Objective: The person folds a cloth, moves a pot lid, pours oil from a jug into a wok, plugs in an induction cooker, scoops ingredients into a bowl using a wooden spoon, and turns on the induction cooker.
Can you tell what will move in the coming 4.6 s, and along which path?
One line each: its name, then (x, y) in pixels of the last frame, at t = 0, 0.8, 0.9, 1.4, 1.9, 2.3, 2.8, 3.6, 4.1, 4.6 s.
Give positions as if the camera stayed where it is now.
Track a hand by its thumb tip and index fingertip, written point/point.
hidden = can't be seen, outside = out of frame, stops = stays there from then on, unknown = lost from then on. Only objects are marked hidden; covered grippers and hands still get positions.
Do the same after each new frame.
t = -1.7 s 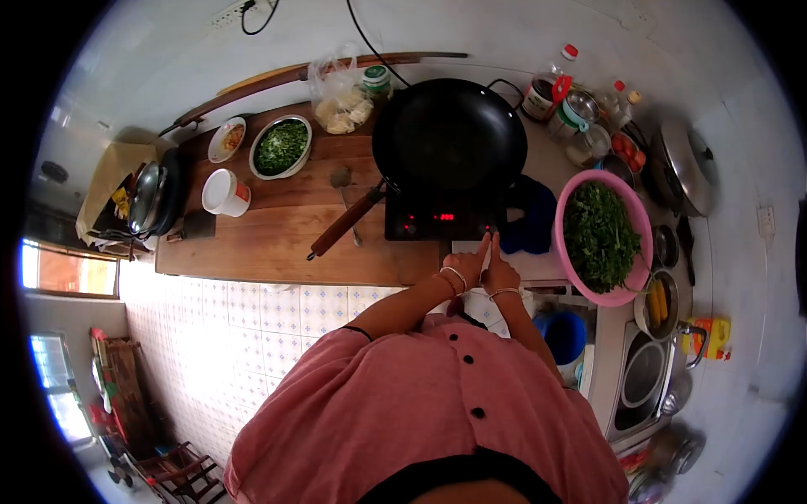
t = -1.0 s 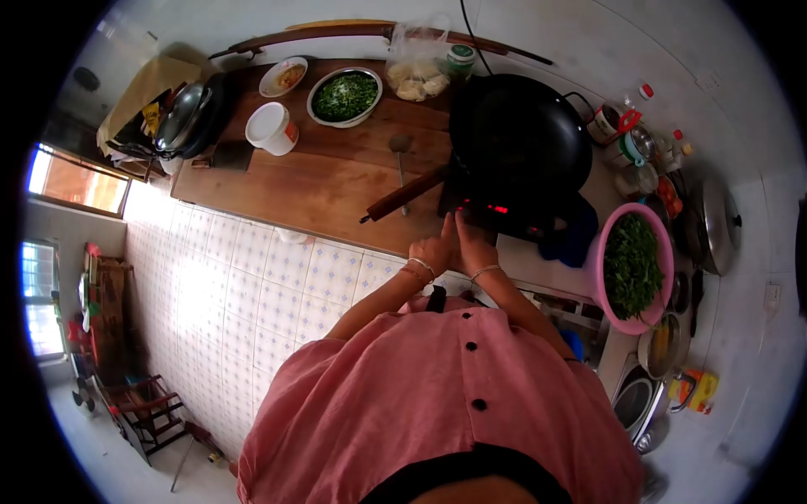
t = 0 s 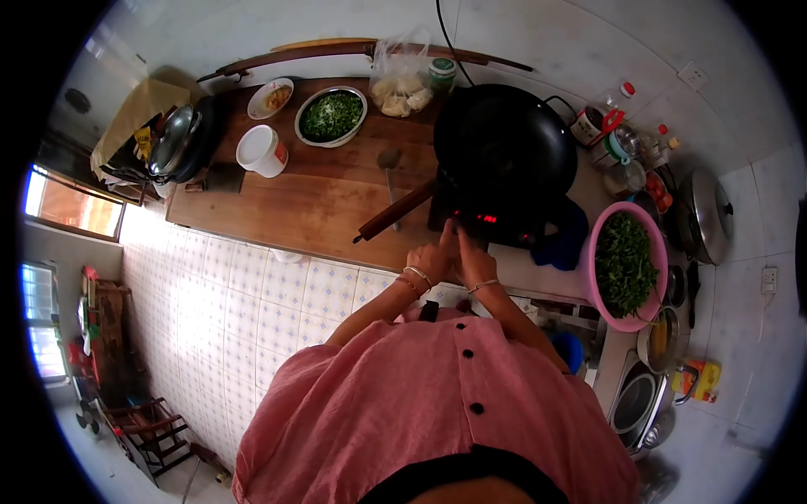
left hand: (451, 261)/(446, 218) (475, 227)/(476, 189) (476, 225)/(474, 184) (491, 222)/(486, 180) (452, 212)/(442, 171) (432, 193)/(425, 167) (424, 162)/(422, 153) (423, 150)/(428, 126) (433, 155)/(437, 131) (430, 155)/(437, 128)
right hand: (457, 260)/(463, 225) (521, 219)/(527, 196) (524, 213)/(533, 189) (541, 198)/(554, 173) (556, 149)/(565, 131) (558, 122)/(567, 107) (567, 127)/(576, 120) (567, 132)/(581, 125) (566, 134)/(580, 123) (568, 140)/(580, 127)

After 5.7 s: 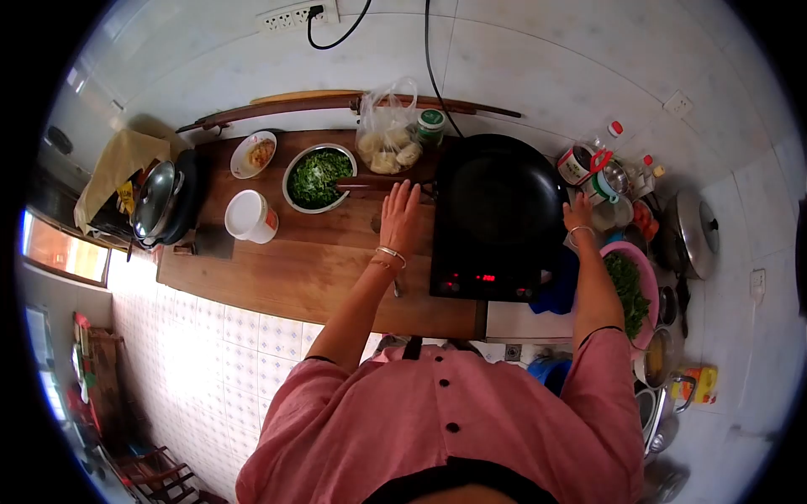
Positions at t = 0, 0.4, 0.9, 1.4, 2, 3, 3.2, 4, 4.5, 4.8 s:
left hand: (413, 215)/(412, 187) (420, 206)/(426, 179) (425, 221)/(430, 189) (426, 231)/(426, 197) (425, 220)/(429, 186) (424, 227)/(425, 191) (425, 227)/(425, 192) unknown
right hand: (564, 203)/(579, 192) (563, 203)/(575, 189) (561, 195)/(570, 179) stops

